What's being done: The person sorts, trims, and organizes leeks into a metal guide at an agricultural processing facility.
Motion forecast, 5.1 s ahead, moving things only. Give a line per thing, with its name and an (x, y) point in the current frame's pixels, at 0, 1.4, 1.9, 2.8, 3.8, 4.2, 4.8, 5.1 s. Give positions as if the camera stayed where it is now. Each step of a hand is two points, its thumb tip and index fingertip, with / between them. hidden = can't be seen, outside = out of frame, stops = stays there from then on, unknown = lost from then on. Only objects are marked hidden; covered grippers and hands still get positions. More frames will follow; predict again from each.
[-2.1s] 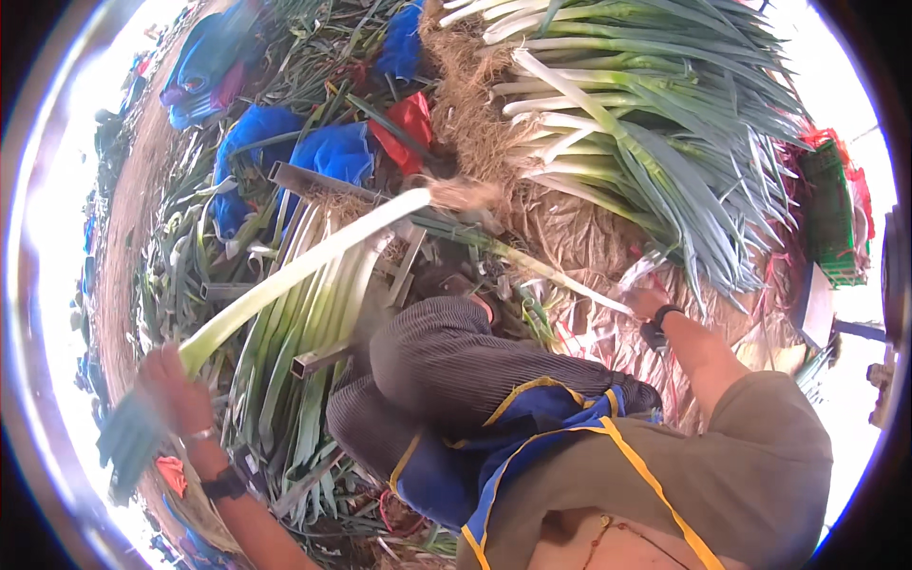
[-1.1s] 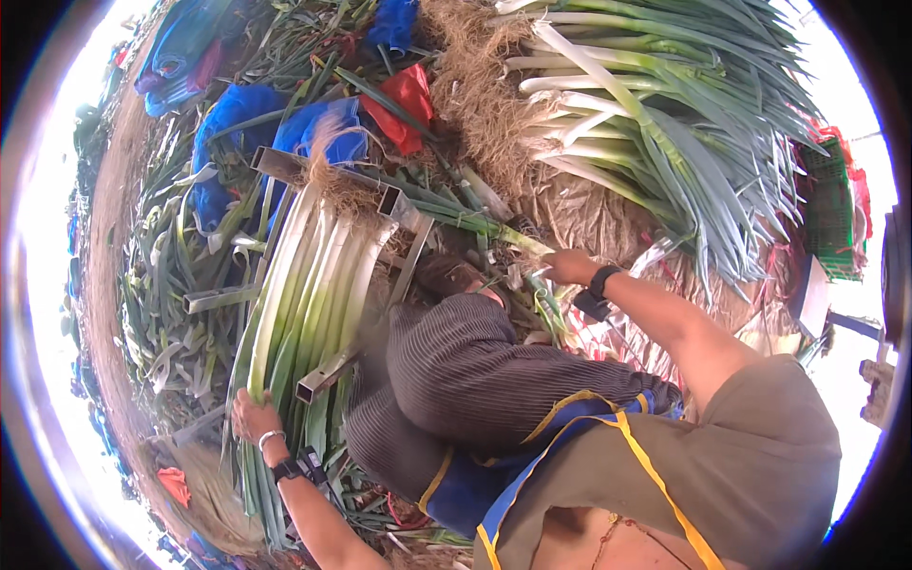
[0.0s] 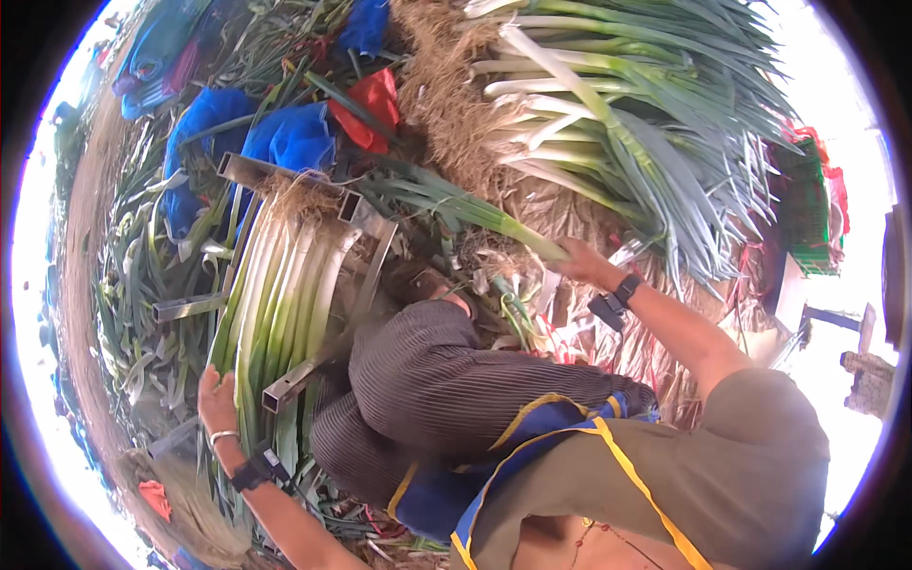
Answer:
slender leek: (524, 235) (255, 329) (246, 363) (253, 345) hidden hidden hidden hidden
thick leek with broad leaves: (607, 115) (607, 115) (607, 115) (607, 115) (749, 60) hidden (414, 102) (391, 265)
left hand: (232, 378)/(213, 365) (118, 373)/(132, 364) (140, 426)/(150, 417) (223, 403)/(240, 380) (154, 345)/(162, 321) unknown
right hand: (546, 266)/(552, 255) (549, 288)/(544, 273) (431, 251)/(414, 231) (549, 175)/(544, 156) (666, 1)/outside unknown

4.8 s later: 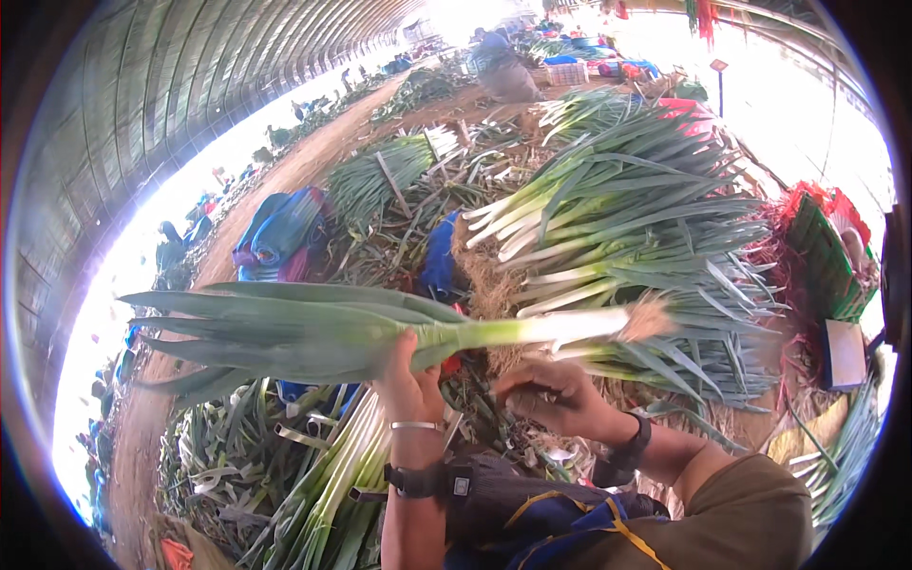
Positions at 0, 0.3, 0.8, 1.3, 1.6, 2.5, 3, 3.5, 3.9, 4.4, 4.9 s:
thick leek with broad leaves: (435, 338) (436, 394) (432, 412) (435, 422) (443, 426) (430, 415) (431, 433) (429, 446) (373, 455) (308, 473) (340, 476)
long green outer leek leaf: hidden hidden hidden (404, 325) (396, 316) (557, 346) (491, 409) stops
pale strip of leek skin: hidden hidden hidden hidden hidden hidden hidden (489, 450) (502, 418) (582, 475) hidden
left hand: (409, 332)/(394, 322) (429, 377)/(409, 357) (416, 389)/(407, 372) (422, 396)/(419, 385) (427, 400)/(415, 390) (422, 394)/(407, 388) (367, 407)/(394, 396) (344, 451)/(380, 410) (278, 463)/(311, 422) (228, 463)/(248, 431) (254, 448)/(264, 431)
right hand: (516, 393)/(502, 379) (473, 391)/(460, 372) (455, 415)/(448, 397) (454, 425)/(453, 406) (462, 438)/(464, 416) (569, 416)/(543, 386) (507, 466)/(502, 466) (516, 460)/(517, 464) (515, 432)/(512, 438) (591, 460)/(590, 469) (486, 470)/(470, 481)

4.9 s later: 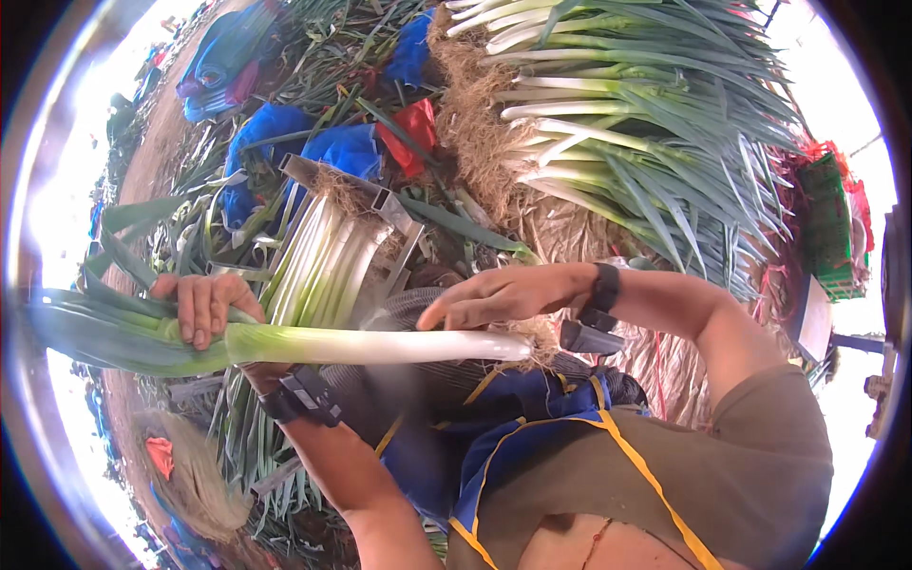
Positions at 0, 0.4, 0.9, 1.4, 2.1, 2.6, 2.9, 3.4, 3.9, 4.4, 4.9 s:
thick leek with broad leaves: (249, 343) (262, 363) (250, 383) (247, 344) (233, 309) (233, 307) (266, 297) (276, 295) (271, 291) stops
leek with bushy roots: hidden hidden hidden hidden hidden hidden hidden hidden hidden (579, 160) (619, 149)
thin white shred of leek skin: hidden (389, 334) (499, 278) hidden hidden hidden hidden hidden hidden hidden hidden
left hand: (153, 321)/(157, 293) (160, 323)/(148, 288) (150, 345)/(141, 328) (162, 339)/(167, 311) (147, 379)/(152, 360) (182, 383)/(192, 368) (236, 348)/(255, 348) (278, 337)/(247, 314) (277, 340)/(247, 317) (271, 335)/(247, 318) (258, 324)/(247, 312)
right hand: (454, 321)/(431, 328) (389, 319)/(380, 342) (499, 215)/(487, 233) (492, 286)/(465, 238) (377, 230)/(356, 202) (294, 208)/(292, 206) (312, 211)/(309, 211) (319, 211)/(314, 211) (332, 209)/(315, 196) (502, 169)/(495, 152) (590, 153)/(585, 140)

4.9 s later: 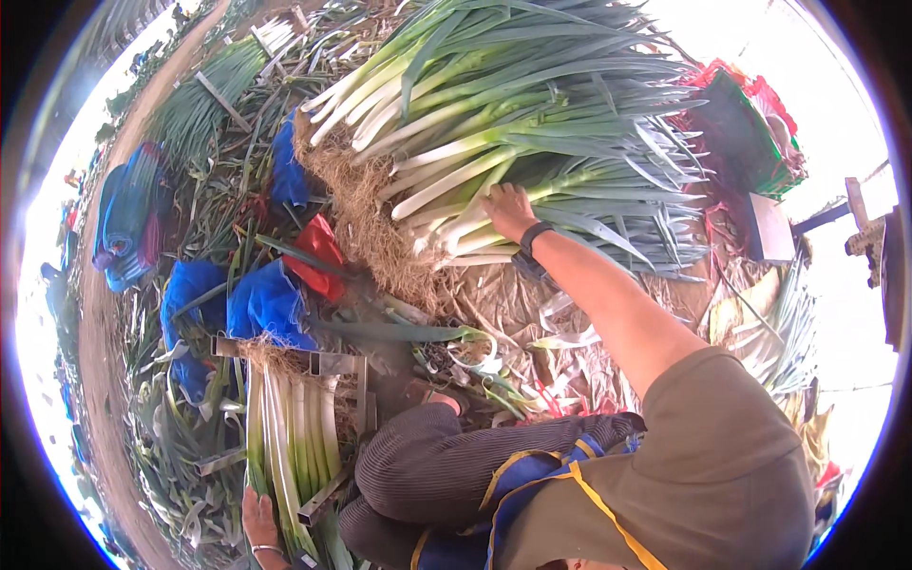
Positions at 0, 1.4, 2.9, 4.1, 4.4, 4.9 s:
leek with bushy roots: (520, 197) hidden (324, 486) (325, 487) (331, 475) (335, 458)

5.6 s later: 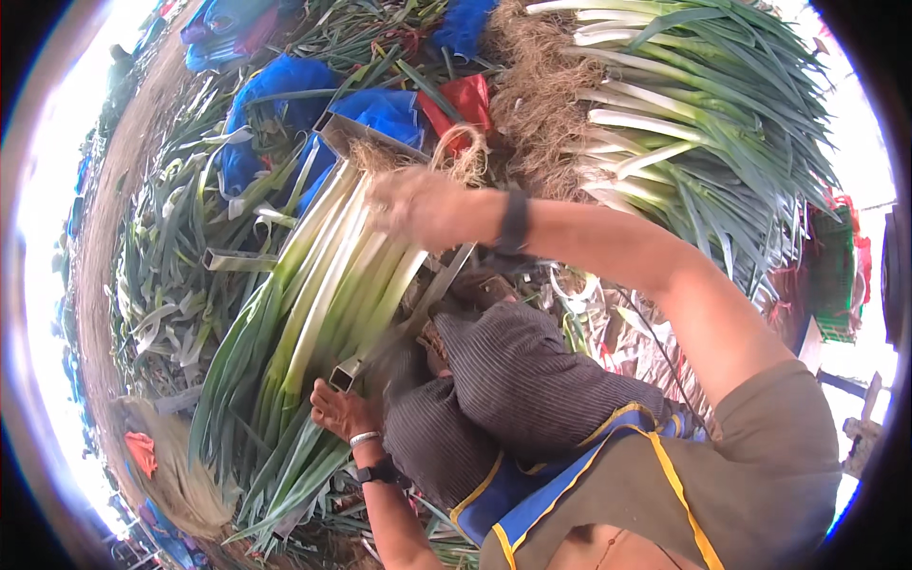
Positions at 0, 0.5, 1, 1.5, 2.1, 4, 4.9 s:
leek with fanned leaves: hidden hidden hidden (679, 173) (691, 153) hidden (336, 342)
left hand: (376, 381)/(332, 375) (378, 381)/(330, 366) (358, 380)/(330, 369) (335, 328)/(316, 292) (339, 324)/(320, 291) unknown
right hand: (404, 209)/(386, 206) (410, 161)/(407, 160) (472, 157)/(471, 154) (619, 169)/(616, 168) (650, 163)/(643, 149) unknown

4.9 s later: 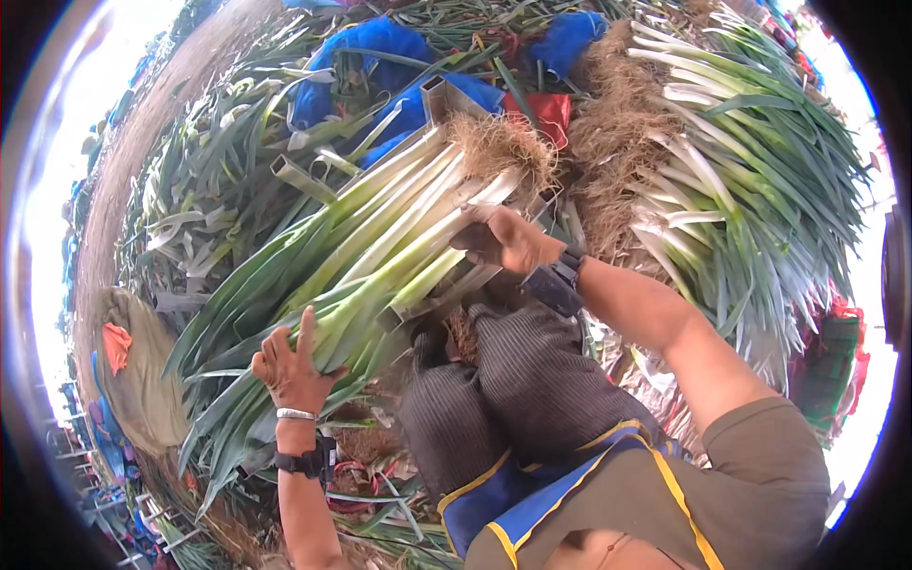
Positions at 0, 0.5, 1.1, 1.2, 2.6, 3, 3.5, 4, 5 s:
leek with fanned leaves: (378, 289) (392, 298) (403, 301) (394, 302) (399, 293) stops
leek with long green leaves: (708, 175) (708, 175) (708, 175) (708, 175) (739, 209) (820, 118) hidden (126, 315) (320, 177)
left hand: (337, 375)/(307, 309) (379, 363)/(353, 304) (388, 333)/(375, 295) (378, 332)/(363, 304) (373, 331)/(354, 291) (372, 326)/(357, 288) (432, 236)/(509, 118) (147, 283)/(141, 265) (335, 240)/(308, 220)
right hand: (465, 208)/(458, 220) (471, 227)/(465, 242) (463, 243)/(460, 264) (445, 247)/(445, 273) (731, 183)/(722, 184) (809, 97)/(811, 101) outside (319, 167)/(298, 149) (413, 162)/(402, 163)

